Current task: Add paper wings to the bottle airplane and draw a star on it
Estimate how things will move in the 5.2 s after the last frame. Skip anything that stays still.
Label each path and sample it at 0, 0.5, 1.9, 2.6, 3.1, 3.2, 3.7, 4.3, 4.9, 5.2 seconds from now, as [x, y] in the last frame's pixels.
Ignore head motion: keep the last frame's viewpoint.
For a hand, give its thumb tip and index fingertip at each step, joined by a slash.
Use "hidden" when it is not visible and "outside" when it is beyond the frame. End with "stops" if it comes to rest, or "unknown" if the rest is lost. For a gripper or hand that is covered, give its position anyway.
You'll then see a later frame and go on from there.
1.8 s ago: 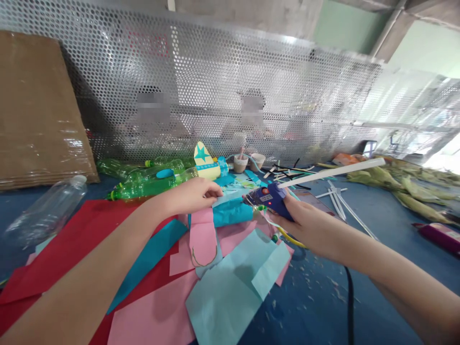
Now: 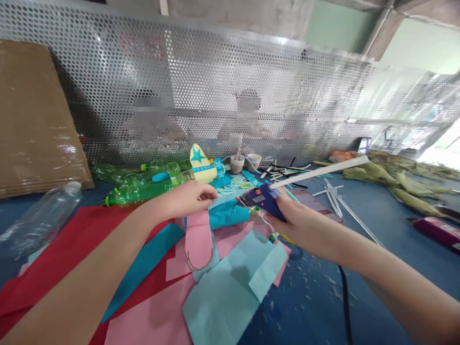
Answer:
dark blue hot glue gun: [263, 198] [256, 196] [395, 241] hidden hidden hidden hidden hidden hidden hidden
light blue paper strip: [225, 197] [219, 199] [231, 199] [231, 201] [225, 204] [226, 204] [227, 208] stops
left hand: [211, 203]/[216, 207] [211, 203]/[217, 207] [216, 206]/[218, 207] [214, 212]/[218, 210] [208, 216]/[214, 208] [207, 216]/[212, 206] [204, 214]/[211, 206] stops
right hand: [265, 212]/[266, 214] [257, 212]/[261, 216] [370, 237]/[376, 263] [282, 210]/[268, 206] [231, 197]/[223, 193] [228, 199]/[222, 195] [226, 202]/[222, 205] stops

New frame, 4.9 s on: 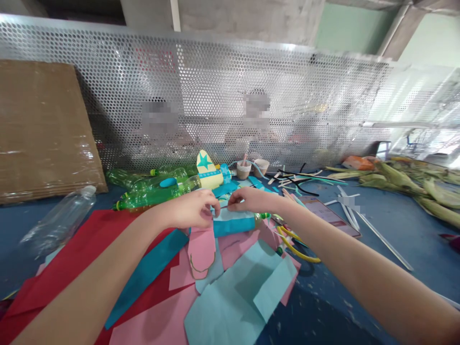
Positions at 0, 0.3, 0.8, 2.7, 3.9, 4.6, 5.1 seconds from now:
left hand: [208, 223]/[217, 221] [208, 222]/[217, 222] [220, 220]/[217, 222] unknown
right hand: [230, 210]/[228, 212] [229, 210]/[228, 212] [240, 196]/[239, 197] [219, 219]/[215, 212] [231, 219]/[226, 211] [237, 204]/[231, 201] [250, 215]/[247, 206]

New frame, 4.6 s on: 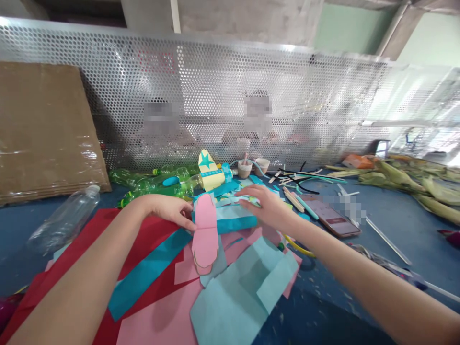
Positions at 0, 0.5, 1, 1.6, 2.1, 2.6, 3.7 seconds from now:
bottle airplane with blue body and pink tail: [226, 219] [227, 216] [228, 213] [221, 216] [222, 212] [211, 197] [210, 198]
light blue paper strip: [234, 212] [235, 210] [235, 212] [232, 209] [230, 207] [217, 189] [217, 187]
large light blue paper sheet: [241, 290] [241, 290] [241, 290] [241, 290] [241, 290] [241, 290] [246, 305]
left hand: [196, 232]/[198, 228] [196, 223]/[205, 216] [196, 217]/[206, 197] [200, 220]/[200, 202] [192, 205]/[197, 204] [184, 202]/[190, 201] [179, 195]/[184, 197]
right hand: [240, 201]/[233, 198] [251, 212]/[249, 203] [251, 221]/[251, 205] [220, 224]/[219, 212] [223, 187]/[221, 182] [252, 176]/[246, 186] [245, 281]/[222, 260]

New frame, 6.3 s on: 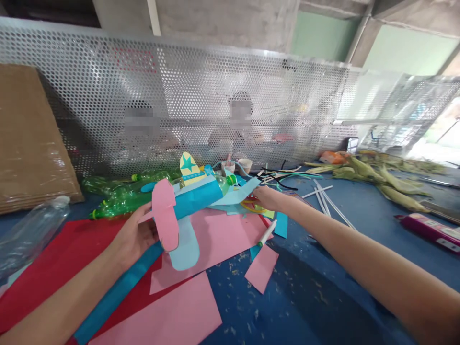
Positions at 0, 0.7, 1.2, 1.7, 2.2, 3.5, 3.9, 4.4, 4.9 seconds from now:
bottle airplane with blue body and pink tail: [193, 199] [215, 220] [216, 223] [212, 223] [213, 221] [221, 222] [222, 232] [217, 226] [216, 220]
light blue paper strip: [195, 186] [223, 211] [222, 215] [222, 212] [221, 209] hidden [230, 226] hidden hidden
white marker with green end: [267, 233] [283, 244] [253, 245] [218, 210] [232, 200] [230, 260] [231, 261] [231, 255] [219, 272]
left hand: [159, 208]/[163, 204] [184, 217]/[189, 215] [173, 215]/[178, 207] [172, 234]/[181, 206] [185, 232]/[185, 205] [186, 235]/[191, 221] [177, 253]/[180, 250] [195, 270]/[186, 284] [197, 239]/[180, 268]
right hand: [247, 204]/[245, 198] [290, 247]/[287, 247] [265, 245]/[241, 236] [214, 216]/[215, 213] [227, 205]/[228, 204] [245, 242]/[234, 237] [236, 248]/[234, 253] [230, 250]/[229, 243] [222, 274]/[216, 269]

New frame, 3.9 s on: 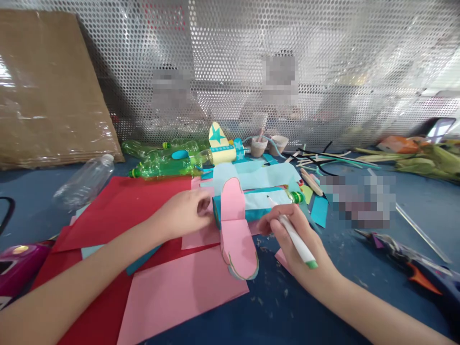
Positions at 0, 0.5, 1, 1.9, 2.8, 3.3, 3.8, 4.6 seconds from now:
bottle airplane with blue body and pink tail: [253, 204] [248, 197] [248, 191] [248, 198] stops
light blue paper strip: [263, 199] hidden hidden [257, 187] [261, 193] stops
white marker with green end: [294, 235] [281, 231] [264, 246] [275, 250] [260, 234] stops
left hand: [203, 217]/[207, 215] [222, 235]/[212, 246] [226, 206]/[207, 230] [222, 220]/[206, 239] [224, 220]/[206, 243] stops
right hand: [271, 223]/[268, 227] [262, 223]/[261, 216] [251, 245]/[247, 239] [259, 234]/[251, 241] [241, 225]/[251, 231] stops

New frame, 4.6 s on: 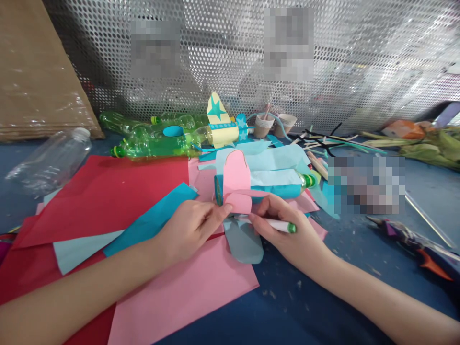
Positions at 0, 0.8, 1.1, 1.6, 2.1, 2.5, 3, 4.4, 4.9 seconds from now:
white marker with green end: [270, 223] [283, 219] [283, 219] [281, 229] [276, 242] [281, 230] [265, 224] [271, 234] [269, 227]
right hand: [249, 216]/[262, 224] [266, 211]/[282, 222] [266, 211]/[281, 220] [263, 219]/[278, 231] [256, 232]/[274, 244] [257, 220]/[272, 231] [247, 218]/[258, 223] [253, 226]/[266, 234] [250, 221]/[264, 228]

